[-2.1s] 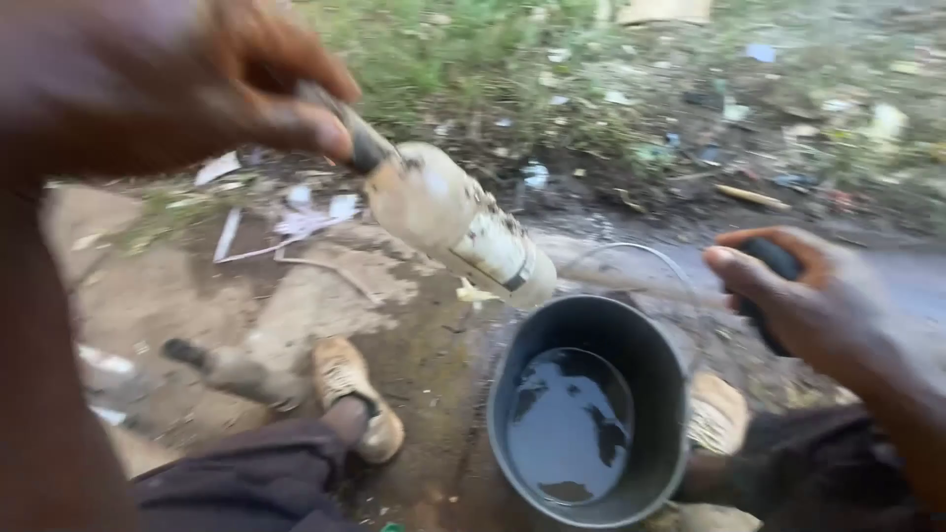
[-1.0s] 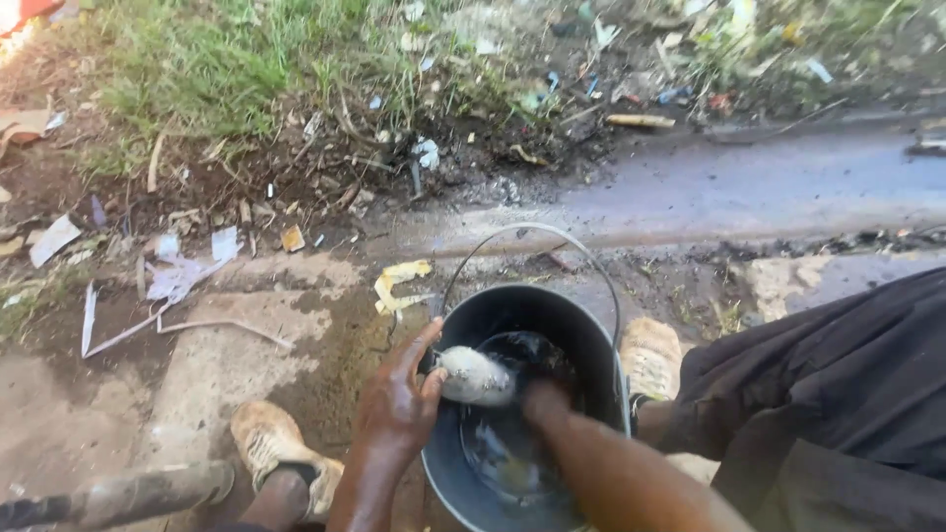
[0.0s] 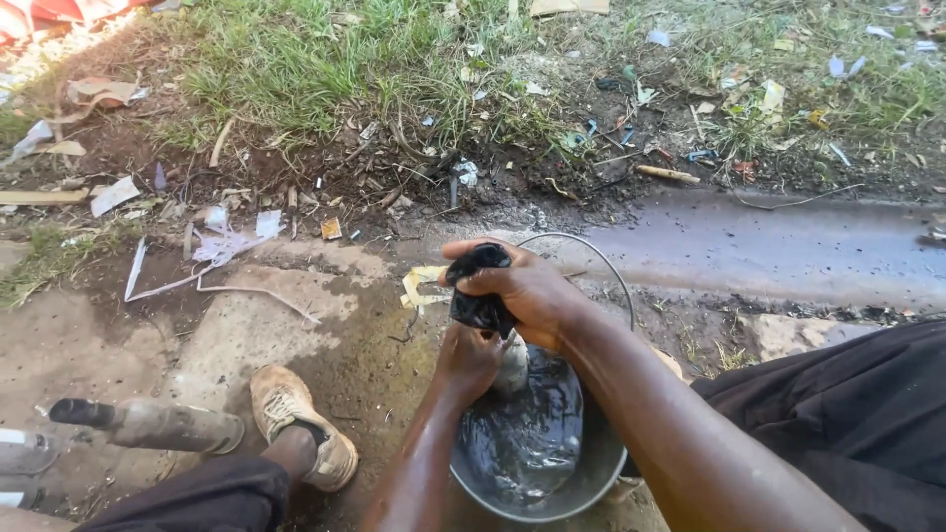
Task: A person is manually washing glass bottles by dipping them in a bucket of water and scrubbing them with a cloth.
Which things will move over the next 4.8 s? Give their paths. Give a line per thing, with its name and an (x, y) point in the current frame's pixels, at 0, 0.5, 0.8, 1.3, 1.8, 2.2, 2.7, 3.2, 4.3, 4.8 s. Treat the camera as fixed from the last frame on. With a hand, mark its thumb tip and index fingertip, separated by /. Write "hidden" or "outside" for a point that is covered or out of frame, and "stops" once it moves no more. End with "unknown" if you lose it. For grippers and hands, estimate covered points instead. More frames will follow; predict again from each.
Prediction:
clear glass bottle with black neck and white label: (510, 365) (510, 372) (513, 378) (486, 376) (483, 374) (482, 385) (496, 390) (497, 374) (507, 387) (498, 371)
black scrubbing cloth: (479, 290) (471, 301) (487, 312) (502, 388) (514, 451) (492, 336) (468, 324) (532, 322) (481, 325) (530, 335)
left hand: (498, 346)/(502, 336) (519, 347)/(520, 331) (524, 351)/(517, 326) (500, 341)/(489, 339) (483, 322)/(499, 336) (462, 326)/(483, 322) (519, 338)/(507, 327) (510, 333)/(505, 315) (514, 339)/(506, 340) (500, 321)/(491, 327)
right hand: (455, 291)/(448, 248) (420, 262)/(451, 295) (456, 277)/(467, 307) (538, 402)/(548, 393) (487, 469)/(488, 454) (458, 345)/(459, 333) (421, 289)/(439, 324) (513, 299)/(527, 316) (441, 294)/(460, 329) (548, 320)/(542, 314)

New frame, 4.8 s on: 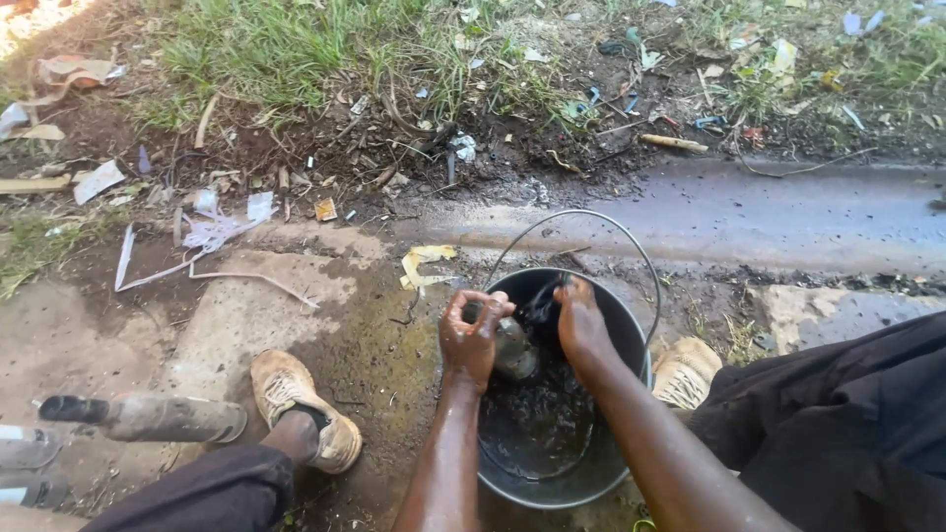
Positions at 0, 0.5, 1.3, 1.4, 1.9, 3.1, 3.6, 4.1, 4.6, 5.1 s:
clear glass bottle with black neck and white label: (510, 349) (490, 336) (487, 354) (487, 356) (485, 368) (481, 354) (481, 356) (474, 349) (477, 360) (477, 361)
black scrubbing cloth: (542, 310) (490, 349) hidden hidden hidden hidden hidden hidden hidden hidden
left hand: (510, 297)/(501, 304) (473, 287)/(481, 303) (472, 282)/(476, 282) (485, 282)/(486, 267) (427, 291)/(465, 310) (414, 293)/(454, 313) (410, 306)/(451, 320) (412, 291)/(450, 314) (391, 308)/(452, 328) (381, 306)/(446, 333)
right hand: (561, 295)/(553, 289) (508, 351)/(504, 325) (490, 322)/(479, 328) (493, 322)/(480, 328) (501, 342)/(492, 339) (493, 399)/(499, 386) (504, 363)/(508, 367) (523, 362)/(534, 366) (488, 322)/(497, 341) (484, 343)/(479, 342)

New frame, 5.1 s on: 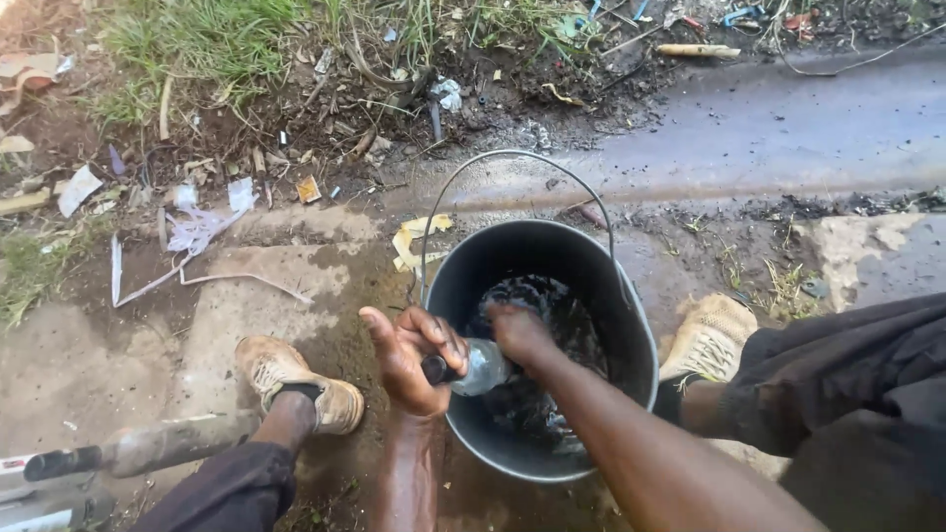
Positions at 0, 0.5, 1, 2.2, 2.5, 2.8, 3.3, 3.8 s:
clear glass bottle with black neck and white label: (476, 366) (448, 337) (476, 331) (479, 324) (472, 311) (462, 325) (487, 349) (472, 346)
left hand: (357, 318)/(437, 338) (347, 304)/(421, 316) (401, 269)/(438, 297) (484, 288)/(455, 291) (460, 262)/(438, 287) (445, 263)/(430, 288) (475, 283)/(452, 296) (448, 255)/(442, 271)
right hand: (492, 323)/(488, 320) (462, 320)/(462, 322) (532, 336)/(552, 325) (525, 328)/(533, 328) (494, 288)/(496, 296) (492, 307)/(490, 310) (527, 325)/(532, 321) (475, 288)/(475, 288)

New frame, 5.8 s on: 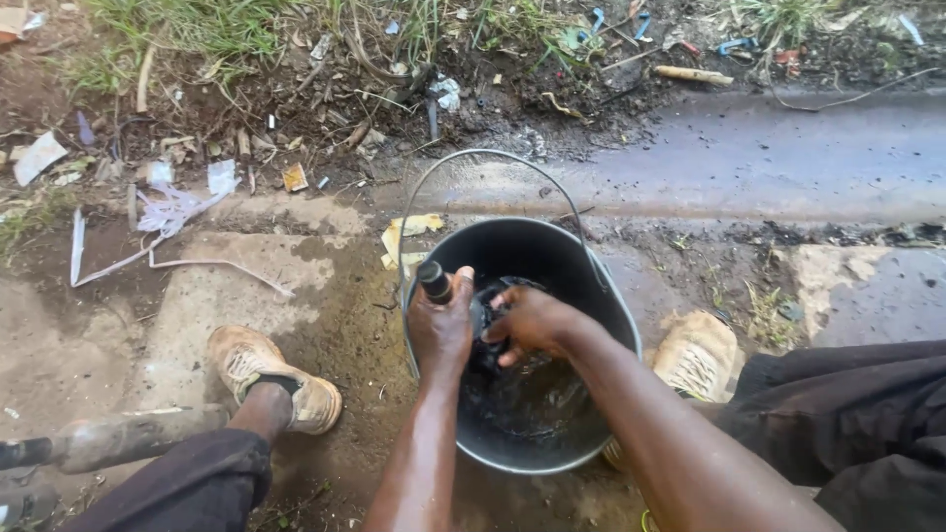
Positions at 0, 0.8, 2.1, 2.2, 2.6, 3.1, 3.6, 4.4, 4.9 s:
clear glass bottle with black neck and white label: (471, 318) (472, 320) (498, 320) (502, 347) (489, 312) (478, 317) (484, 316) (480, 311) (484, 308)
black scrubbing cloth: (492, 325) (485, 362) (547, 358) (539, 356) (508, 351) (493, 357) (494, 358) (493, 340) (499, 346)
left hand: (473, 276)/(463, 292) (469, 268)/(457, 284) (464, 277)/(470, 288) (463, 274)/(464, 284) (462, 256)/(447, 262) (457, 257)/(450, 268) (454, 257)/(449, 272) (460, 255)/(453, 268) (461, 261)/(458, 274)
right hand: (488, 347)/(493, 320) (474, 366)/(498, 337) (540, 384)/(555, 369) (549, 361)/(559, 358) (516, 367)/(532, 357) (484, 366)/(510, 364) (494, 377)/(512, 381) (476, 349)/(498, 357) (486, 363)/(505, 366)

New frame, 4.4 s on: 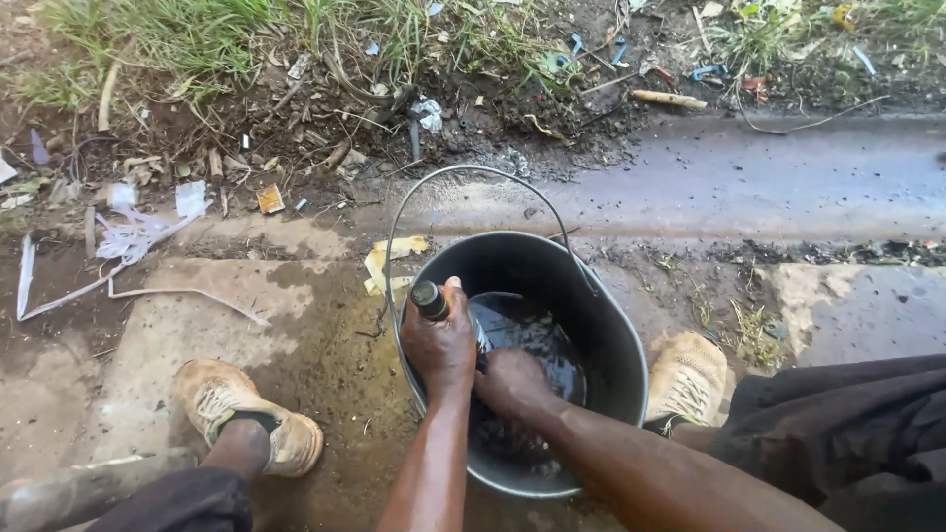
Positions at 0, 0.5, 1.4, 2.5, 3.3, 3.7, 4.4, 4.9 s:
clear glass bottle with black neck and white label: (471, 338) (475, 335) (478, 331) (478, 318) (473, 328) (473, 333) (478, 326) (482, 317)
black scrubbing cloth: (482, 365) (487, 370) (494, 360) (486, 347) (482, 359) (480, 364) (494, 349) hidden
left hand: (449, 280)/(442, 294) (450, 286)/(447, 300) (460, 294)/(459, 298) (460, 289)/(458, 291) (453, 291)/(454, 295) (454, 286)/(456, 293) stops
right hand: (466, 375)/(488, 382) (474, 388)/(493, 390) (496, 363)/(499, 353) (479, 348)/(487, 341) (496, 335)/(498, 326) (488, 364)/(490, 357) (493, 355)/(495, 363) (479, 357)/(480, 370)

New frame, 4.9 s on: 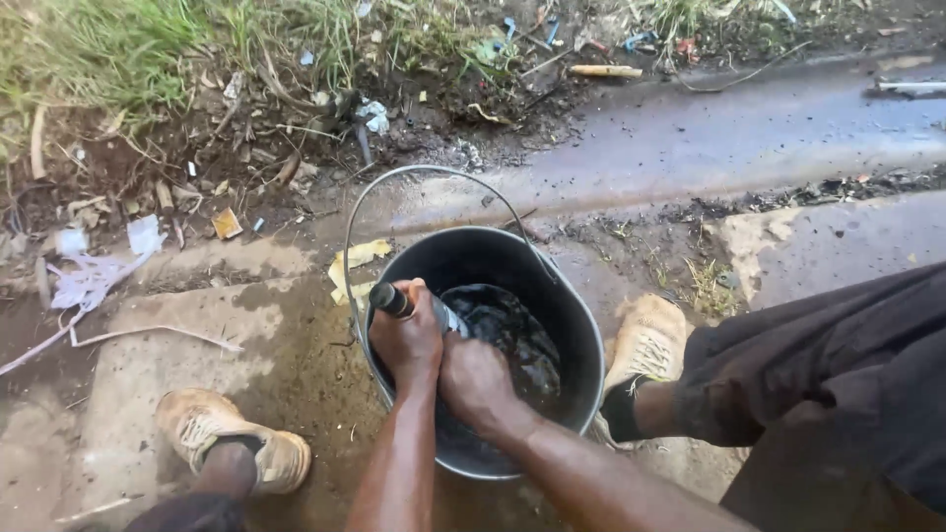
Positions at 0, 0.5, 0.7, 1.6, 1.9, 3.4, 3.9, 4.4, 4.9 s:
clear glass bottle with black neck and white label: (440, 321) (437, 327) (442, 313) (443, 340) (434, 348) (393, 416) (391, 419) (392, 412) (390, 402)
black scrubbing cloth: hidden hidden hidden (475, 365) (474, 339) (446, 383) hidden hidden hidden
left hand: (414, 295)/(420, 301) (415, 296)/(420, 300) (417, 296)/(421, 299) (432, 301)/(415, 308) (404, 314)/(408, 313) (300, 464)/(315, 438) (309, 461)/(321, 431) (318, 452)/(330, 422) (297, 458)/(314, 430)
right hand: (446, 360)/(450, 372) (451, 353)/(455, 361) (450, 355)/(456, 365) (473, 358)/(476, 357) (487, 295)/(477, 299) (430, 383)/(431, 381) (409, 399)/(409, 396) (411, 405)/(416, 408) (420, 402)/(420, 394)

